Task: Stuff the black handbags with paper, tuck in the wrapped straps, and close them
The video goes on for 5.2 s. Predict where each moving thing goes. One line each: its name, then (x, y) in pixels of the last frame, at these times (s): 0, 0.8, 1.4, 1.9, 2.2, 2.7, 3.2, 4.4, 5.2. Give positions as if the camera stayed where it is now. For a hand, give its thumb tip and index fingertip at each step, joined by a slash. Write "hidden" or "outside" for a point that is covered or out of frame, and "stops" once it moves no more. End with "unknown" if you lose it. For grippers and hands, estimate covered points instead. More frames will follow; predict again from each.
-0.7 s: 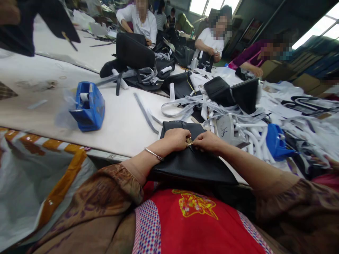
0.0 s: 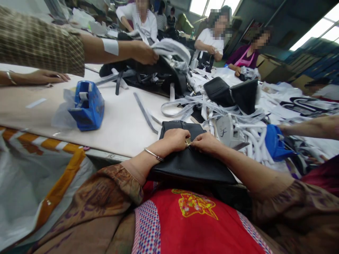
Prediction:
black handbag with gold clasp: (191, 159) (193, 155) (200, 157) (203, 160) (194, 161) (198, 164) (198, 167) (197, 168) (195, 167)
left hand: (187, 144)/(189, 139) (177, 131)/(182, 127) (195, 172)/(205, 165) (198, 181)/(204, 171) (174, 136)/(172, 135) (179, 143)/(178, 145) (176, 148)/(179, 145) (175, 161)/(169, 166) (171, 162)/(167, 167)
right hand: (191, 145)/(194, 148) (226, 158)/(225, 161) (197, 137)/(190, 136) (206, 111)/(209, 105) (213, 139)/(212, 144) (207, 138)/(208, 131) (178, 131)/(195, 131) (180, 129)/(181, 129) (179, 135)/(175, 135)

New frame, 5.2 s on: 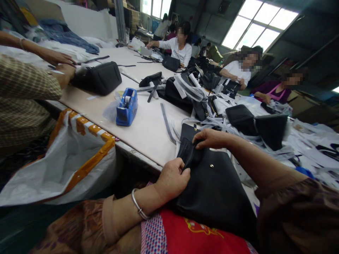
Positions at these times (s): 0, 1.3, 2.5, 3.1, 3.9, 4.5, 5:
black handbag with gold clasp: (210, 182) (201, 181) (205, 175) (201, 176) (204, 176) (202, 175) (199, 171)
left hand: (187, 170)/(183, 174) (179, 149)/(175, 157) (209, 146)/(204, 146) (204, 141)/(198, 144) (213, 160)/(217, 151) (205, 146)/(206, 139) (184, 156)/(176, 148)
right hand: (198, 149)/(194, 147) (188, 175)/(182, 157) (224, 168)/(223, 156) (214, 165)/(211, 163) (217, 161)/(221, 164) (215, 163)/(217, 167) (217, 163)/(217, 167)

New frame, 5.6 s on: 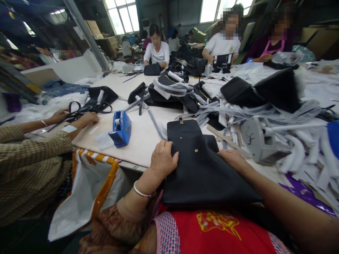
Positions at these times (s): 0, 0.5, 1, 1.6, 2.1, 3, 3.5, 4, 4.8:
left hand: (176, 152)/(173, 146) (190, 213)/(192, 195) (215, 182)/(199, 176) (213, 188)/(215, 168) (212, 187)/(214, 167) (199, 177)/(194, 155) (196, 175)/(188, 152) (195, 176)/(187, 152) (177, 140)/(175, 142)
right hand: (218, 153)/(218, 159) (218, 155)/(218, 159) (218, 155)/(219, 158) (218, 154)/(220, 157) (218, 167)/(226, 173) (220, 168)/(220, 172) (224, 170)/(228, 174) (210, 142)/(209, 150) (207, 148)/(210, 148)

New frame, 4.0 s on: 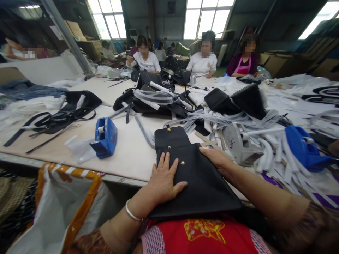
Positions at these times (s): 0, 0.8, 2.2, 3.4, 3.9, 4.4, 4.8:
left hand: (186, 184)/(178, 160) (167, 148)/(165, 150) (159, 172)/(154, 179) (159, 192)/(156, 196) (196, 176)/(186, 149) (181, 174)/(171, 153) (181, 173)/(170, 153)
right hand: (199, 148)/(198, 156) (196, 154)/(199, 154) (175, 176)/(167, 158) (175, 177)/(168, 156) (175, 169)/(170, 160) (185, 162)/(182, 148) (192, 151)/(190, 141)

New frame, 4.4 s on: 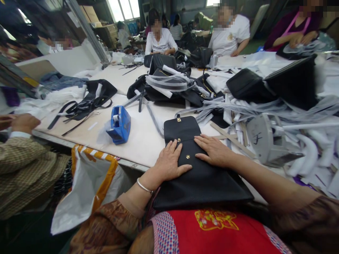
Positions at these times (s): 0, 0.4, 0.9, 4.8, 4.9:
right hand: (196, 155)/(194, 140) (205, 144)/(204, 133) (200, 137)/(200, 137) (306, 141)/(298, 136) (303, 140)/(296, 137)

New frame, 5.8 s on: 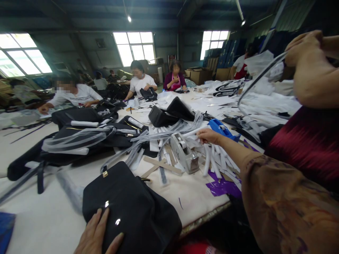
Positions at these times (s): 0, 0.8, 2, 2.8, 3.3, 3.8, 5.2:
black handbag with gold clasp: (128, 212) (131, 217) outside outside hidden hidden outside
white tissue paper sheet: (195, 134) (192, 134) (97, 221) (114, 214) (129, 202) (111, 217) (108, 231)
left hand: (115, 235)/(105, 212) (117, 235)/(106, 212) (113, 251)/(95, 220) (113, 253)/(102, 228) unknown
right hand: (198, 137)/(197, 140) (186, 135)/(189, 138) outside (116, 204)/(120, 193) (143, 185)/(141, 174) (109, 234)/(102, 221) outside/(95, 235)

